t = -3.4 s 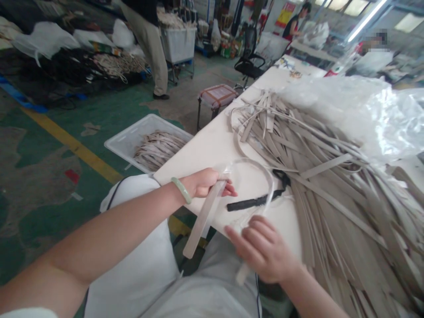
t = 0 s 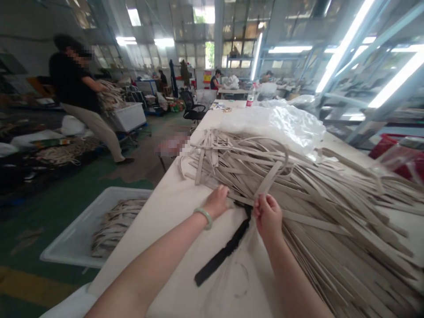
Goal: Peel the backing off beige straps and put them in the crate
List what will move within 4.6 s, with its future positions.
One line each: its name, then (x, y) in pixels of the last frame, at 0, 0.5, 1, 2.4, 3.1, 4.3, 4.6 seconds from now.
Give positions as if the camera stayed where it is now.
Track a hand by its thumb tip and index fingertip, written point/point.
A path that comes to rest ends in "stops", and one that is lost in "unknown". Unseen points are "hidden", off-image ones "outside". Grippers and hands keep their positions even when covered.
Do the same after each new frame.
beige strap: (282, 210) (235, 166) (226, 169) (228, 209) (225, 206) (219, 233) (216, 229)
clear plastic sleeve: (227, 194) (211, 218) outside (166, 306) (170, 311) outside outside
left hand: (230, 202)/(229, 198) (189, 260)/(204, 262) (127, 304)/(118, 315) (197, 263)/(190, 270) (197, 290)/(196, 282) (196, 271)/(196, 282) (187, 277)/(192, 283)
right hand: (263, 194)/(261, 199) (245, 197)/(245, 197) (243, 198)/(244, 200) (213, 233)/(208, 248) (206, 248)/(204, 263) (207, 233)/(191, 228) (186, 255)/(172, 249)

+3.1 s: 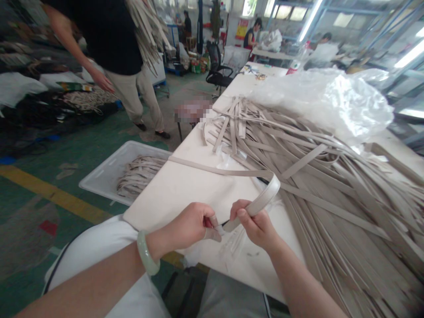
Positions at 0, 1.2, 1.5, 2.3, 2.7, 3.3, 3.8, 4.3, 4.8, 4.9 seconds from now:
beige strap: (265, 175) (252, 199) (254, 194) (276, 255) (234, 251) (212, 170) (204, 211) (201, 216) (184, 200) (178, 195)
clear plastic sleeve: (195, 249) (182, 251) (173, 258) (163, 262) (155, 276) (203, 168) (204, 211) (201, 216) (186, 188) (179, 181)
left hand: (220, 240)/(218, 234) (225, 226)/(219, 234) (218, 229)/(219, 234) (199, 245)/(203, 252) (205, 260)/(217, 256) (191, 195)/(188, 215) (188, 207)/(194, 203) (202, 215)/(204, 228) (183, 193)/(184, 207) (182, 191)/(181, 202)
right hand: (239, 209)/(232, 222) (239, 197)/(221, 189) (219, 210)/(204, 202) (221, 234)/(204, 220) (207, 236)/(193, 240) (215, 281)/(200, 265) (222, 199)/(221, 203) (205, 200)/(198, 202) (179, 219)/(188, 200) (175, 219)/(178, 213)

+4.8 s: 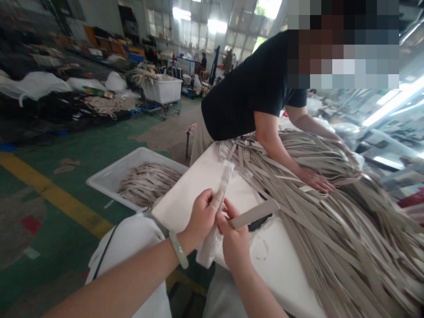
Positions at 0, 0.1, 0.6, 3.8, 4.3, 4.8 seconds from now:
beige strap: (220, 199) (215, 194) (209, 230) hidden hidden hidden
clear plastic sleeve: (222, 190) (217, 184) (209, 230) hidden hidden hidden
clear plastic sleeve: hidden hidden hidden (231, 181) (229, 194) (240, 207)
left hand: (223, 192)/(220, 204) (221, 191)/(217, 200) (207, 171)/(211, 184) (137, 167)/(136, 164) (221, 195)/(231, 190) (239, 208)/(237, 214)
right hand: (218, 212)/(218, 201) (215, 211)/(212, 209) (207, 216)/(206, 230) (231, 184)/(232, 178) (233, 195)/(233, 202) (246, 205)/(243, 194)

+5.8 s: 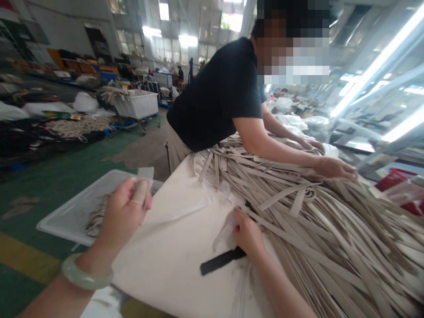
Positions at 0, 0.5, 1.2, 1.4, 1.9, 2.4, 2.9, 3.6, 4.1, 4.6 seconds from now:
beige strap: (282, 194) (282, 194) (292, 192) (271, 198) (264, 210) (264, 213) (262, 214) (276, 219) (288, 230) (278, 219)
clear plastic sleeve: (182, 213) (182, 240) (182, 293) (172, 305) (164, 302) (167, 295) (164, 301) (164, 295) (171, 289) (171, 288)
right hand: (240, 226)/(231, 210) (237, 229)/(227, 211) (274, 195)/(273, 206) (254, 212)/(250, 218) (235, 230)/(230, 235) (229, 235)/(225, 235) (224, 237)/(220, 238) (232, 233)/(227, 230) (240, 233)/(236, 228) (232, 239)/(227, 237)

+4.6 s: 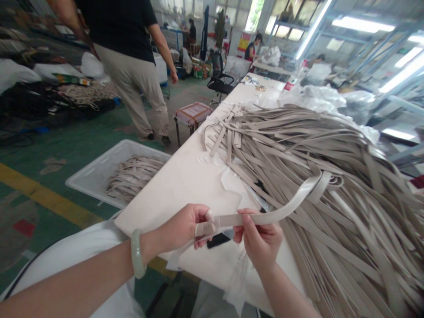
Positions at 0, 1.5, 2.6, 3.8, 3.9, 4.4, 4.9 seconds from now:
beige strap: (298, 202) (285, 201) (252, 204) (240, 223) (239, 224) (225, 233) (216, 234)
clear plastic sleeve: (182, 252) (179, 255) (171, 273) (158, 267) (173, 272) (169, 265) (182, 260)
left hand: (220, 228)/(211, 230) (220, 242)/(216, 237) (221, 247)/(212, 248) (213, 245)/(204, 258) (215, 247)/(208, 261) (218, 245)/(207, 259) (221, 238)/(214, 249)
right hand: (245, 216)/(239, 213) (232, 215)/(228, 213) (221, 213)/(211, 214) (256, 201)/(237, 205) (259, 198)/(241, 203) (268, 192)/(247, 192) (251, 198)/(231, 197)

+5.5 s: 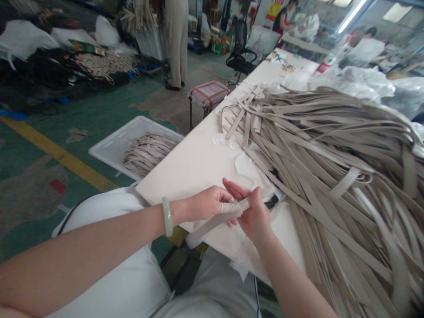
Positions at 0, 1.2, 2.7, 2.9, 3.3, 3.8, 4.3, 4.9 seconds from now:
beige strap: (219, 219) (247, 186) (213, 158) (121, 189) (125, 165) hidden hidden hidden
clear plastic sleeve: (202, 231) (233, 174) (201, 167) (105, 185) (119, 164) hidden hidden hidden
clear plastic sleeve: hidden hidden hidden hidden hidden (243, 170) (251, 187) (233, 255)
left hand: (245, 209)/(237, 222) (235, 175)/(227, 164) (191, 160)/(193, 155) (104, 127)/(116, 138) (63, 127)/(85, 140) (132, 140)/(134, 136) (226, 211)/(229, 205) (222, 243)/(211, 243)
right hand: (259, 186)/(231, 183) (280, 191)/(262, 189) unknown

